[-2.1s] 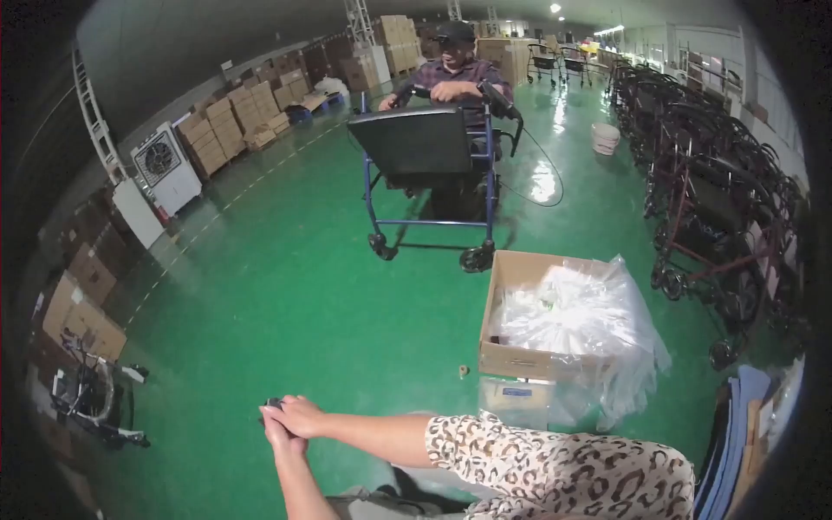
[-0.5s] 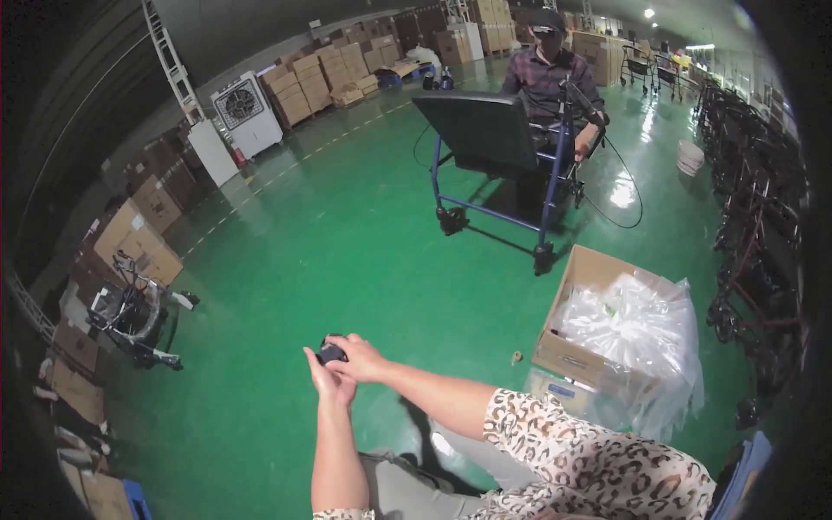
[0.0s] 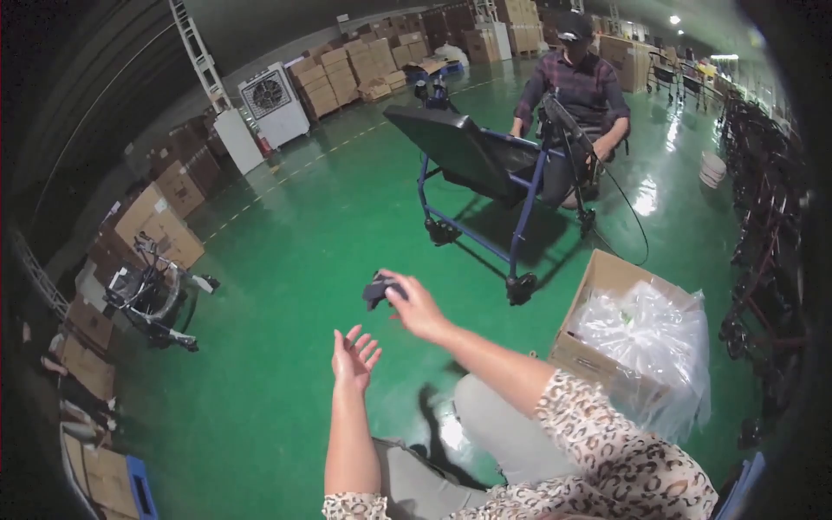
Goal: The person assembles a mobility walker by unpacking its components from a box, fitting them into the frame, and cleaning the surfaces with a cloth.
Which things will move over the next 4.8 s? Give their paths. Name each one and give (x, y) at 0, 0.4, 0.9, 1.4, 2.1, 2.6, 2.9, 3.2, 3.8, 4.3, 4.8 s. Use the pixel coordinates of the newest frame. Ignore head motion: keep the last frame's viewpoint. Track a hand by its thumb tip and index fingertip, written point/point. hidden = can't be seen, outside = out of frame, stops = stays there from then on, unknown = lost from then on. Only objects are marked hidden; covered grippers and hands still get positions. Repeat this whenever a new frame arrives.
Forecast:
blue rollator walker: (491, 175) (491, 175) (469, 166) (499, 151) (493, 155) (493, 161) (499, 153) (520, 143) (514, 163) (452, 199) (404, 198)
dark striped cloth: (382, 290) (504, 98) (508, 110) (521, 111) (520, 110) (520, 111) (519, 109) (518, 113) (508, 119) (482, 184) (436, 194)
left hand: (336, 330)/(357, 328) (345, 337)/(363, 335) (367, 332)/(385, 330) (390, 321)/(407, 319) unknown
right hand: (390, 296)/(383, 276) (515, 118)/(506, 87) (520, 112)/(513, 94) (534, 118)/(519, 97) (536, 118)/(520, 99) (534, 115)/(520, 100) (530, 110)/(522, 101) (530, 113)/(520, 104) (518, 131)/(504, 112) (485, 179)/(479, 180) (442, 193)/(437, 189)

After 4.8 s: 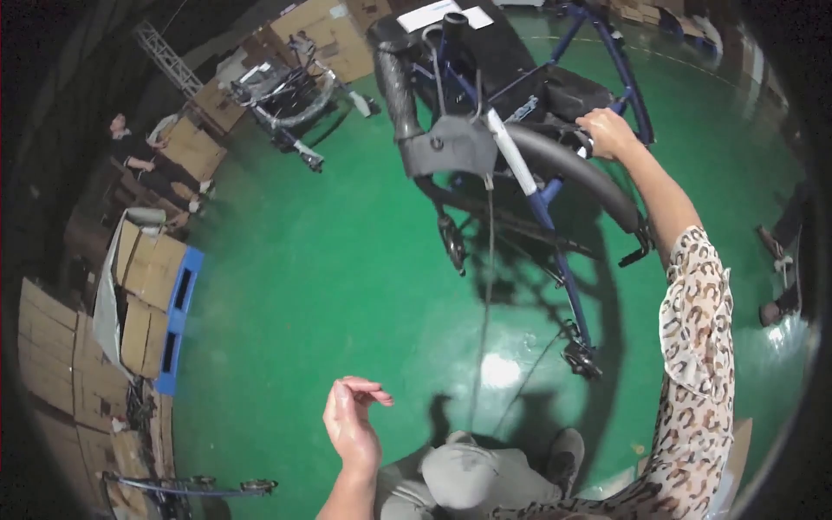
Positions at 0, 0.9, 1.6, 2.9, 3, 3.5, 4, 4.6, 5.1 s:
dark striped cloth: (582, 138) (496, 142) (508, 141) (514, 145) (516, 136) (543, 57) (576, 146) stops
left hand: (341, 385)/(379, 386) (646, 311)/(666, 318) (620, 217)/(640, 235) (637, 202)/(645, 218) (643, 201)/(649, 212) (660, 234)/(659, 244) (633, 264)/(637, 276) (642, 276)/(636, 297) (612, 273)/(603, 296)
right hand: (591, 141)/(587, 131) (523, 148)/(524, 143) (521, 141)/(517, 128) (526, 139)/(537, 132) (527, 130)/(532, 127) (551, 17)/(547, 15) (633, 279)/(640, 242) (718, 447)/(710, 451) (723, 442)/(717, 442)

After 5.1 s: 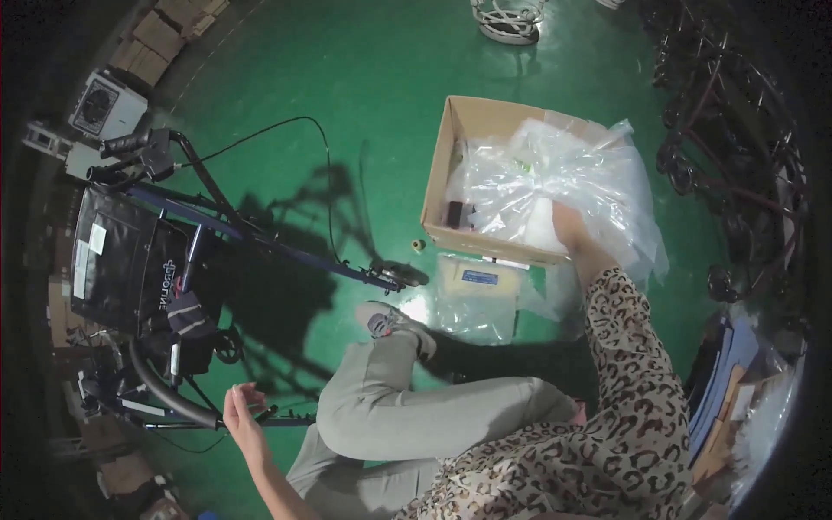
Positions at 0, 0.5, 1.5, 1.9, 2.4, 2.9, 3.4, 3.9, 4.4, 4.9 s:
white foam sheet: hidden hidden (346, 293) (292, 383) (336, 364) (338, 376) (371, 319) (323, 364) (302, 399) (284, 389)
white foam sheet: hidden hidden (346, 292) (287, 335) (330, 328) (346, 339) (366, 282) (373, 279) (375, 291) (377, 302)
left hand: (236, 388)/(255, 389) (238, 408)/(255, 408) (260, 436)/(261, 418) (273, 403)/(288, 398) (311, 372)/(305, 360) (318, 375)/(320, 375) (322, 383)/(323, 380) (322, 376)/(324, 376) (301, 421)/(302, 420) (280, 418)/(282, 412)
right hand: (554, 214)/(552, 218) (560, 225)/(559, 224) (382, 287)/(389, 285) (294, 351)/(300, 351) (317, 346)/(314, 343) (340, 355)/(337, 355) (374, 303)/(377, 296) (379, 298)/(384, 280) (311, 391)/(311, 383) (286, 376)/(290, 372)

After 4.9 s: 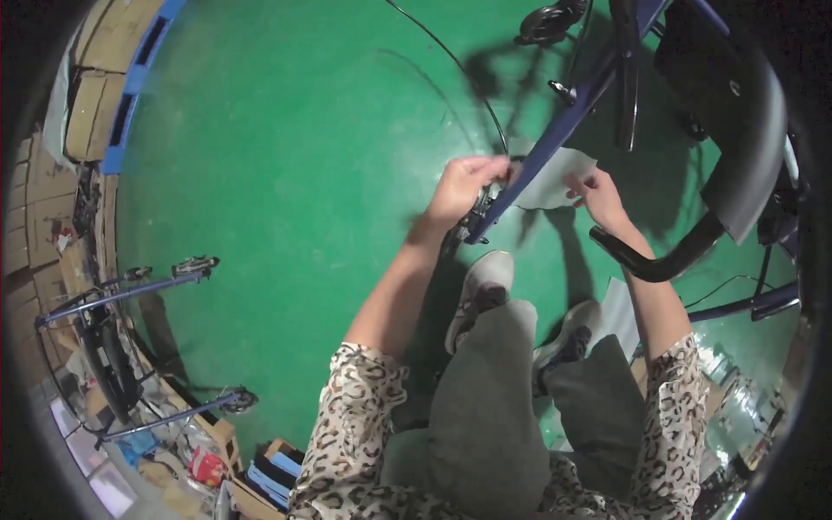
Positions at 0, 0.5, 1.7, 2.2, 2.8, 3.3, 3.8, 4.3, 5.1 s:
white foam sheet: (553, 178) (497, 174) (500, 211) (494, 218) (495, 214) (505, 234) (506, 234) (509, 236) (492, 211)
small yellowish tape roll: hidden hidden hidden hidden hidden (651, 339) (653, 333) (678, 350) (527, 243)
left hand: (501, 167)/(504, 164) (469, 194)/(467, 191) (491, 228)/(489, 208) (477, 218)/(480, 205) (506, 221)/(490, 208) (509, 206)/(486, 201) (507, 208)/(487, 200) (502, 205)/(484, 200) (503, 246)/(498, 236)
right hand: (568, 179)/(568, 181) (526, 173)/(528, 177) (487, 245)/(489, 243) (501, 214)/(509, 179) (538, 254)/(529, 218) (653, 351)/(648, 348) (656, 333)/(653, 329) (681, 352)/(676, 347) (545, 232)/(524, 226)

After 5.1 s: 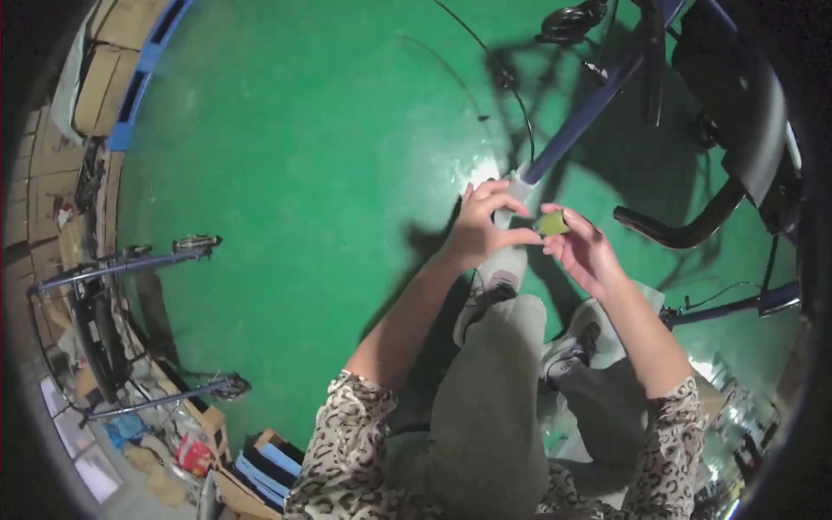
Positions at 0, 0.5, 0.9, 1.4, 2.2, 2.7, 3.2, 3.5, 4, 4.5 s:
small yellowish tape roll: (551, 224) (535, 216) (550, 181) (501, 174) hidden hidden (524, 161) (497, 165) (543, 211) hidden
left hand: (526, 228)/(521, 218) (510, 212)/(506, 209) (502, 194)/(501, 193) (495, 192)/(494, 175) (508, 151)/(506, 162) (505, 189)/(513, 174) (518, 171)/(522, 158) (508, 183)/(507, 165) (505, 209)/(507, 190) (528, 205)/(525, 179)
right hand: (568, 215)/(547, 209) (549, 206)/(538, 203) (561, 172)/(553, 171) (505, 154)/(490, 156) (487, 164)/(491, 166) (553, 212)/(549, 202) (540, 184)/(547, 168) (501, 222)/(520, 197) (521, 212)/(531, 197) (552, 204)/(554, 202)

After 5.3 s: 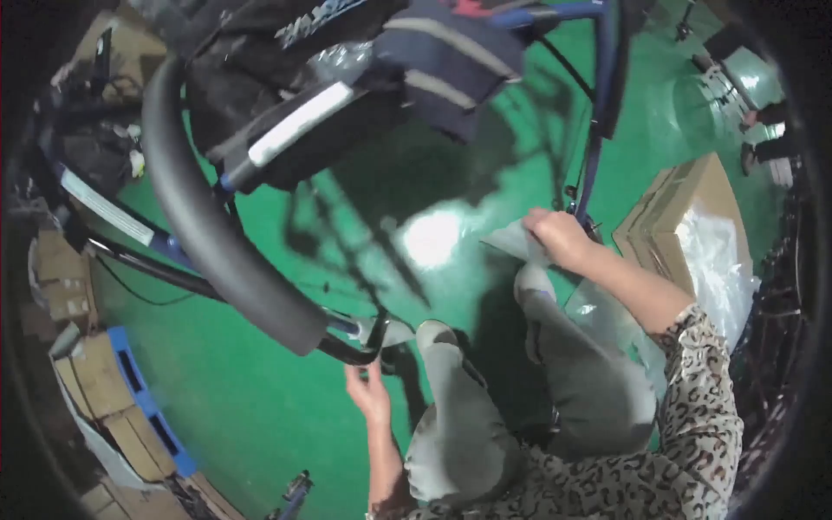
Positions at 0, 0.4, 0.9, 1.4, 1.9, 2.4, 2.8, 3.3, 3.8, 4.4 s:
white foam sheet: (516, 242) (549, 314) (527, 245) (557, 194) (565, 202) (580, 222) (578, 226) stops
small yellowish tape roll: hidden (609, 298) (611, 194) (596, 195) hidden hidden hidden hidden hidden hidden
left hand: (385, 359)/(370, 351) (531, 293)/(519, 278) (514, 212)/(512, 214) (541, 173)/(540, 169) (548, 190)/(550, 179) (587, 241)/(582, 234) (574, 226)/(570, 208) (579, 228)/(586, 213) (583, 227)/(585, 217) (582, 225)/(589, 210)
right hand: (540, 237)/(534, 235) (598, 297)/(601, 296) (607, 175)/(601, 174) (592, 198)/(593, 195) (599, 211)/(599, 208) (597, 219)/(599, 217) (598, 221)/(599, 221) (595, 237)/(594, 229) (600, 229)/(598, 221) (593, 226)/(593, 219)

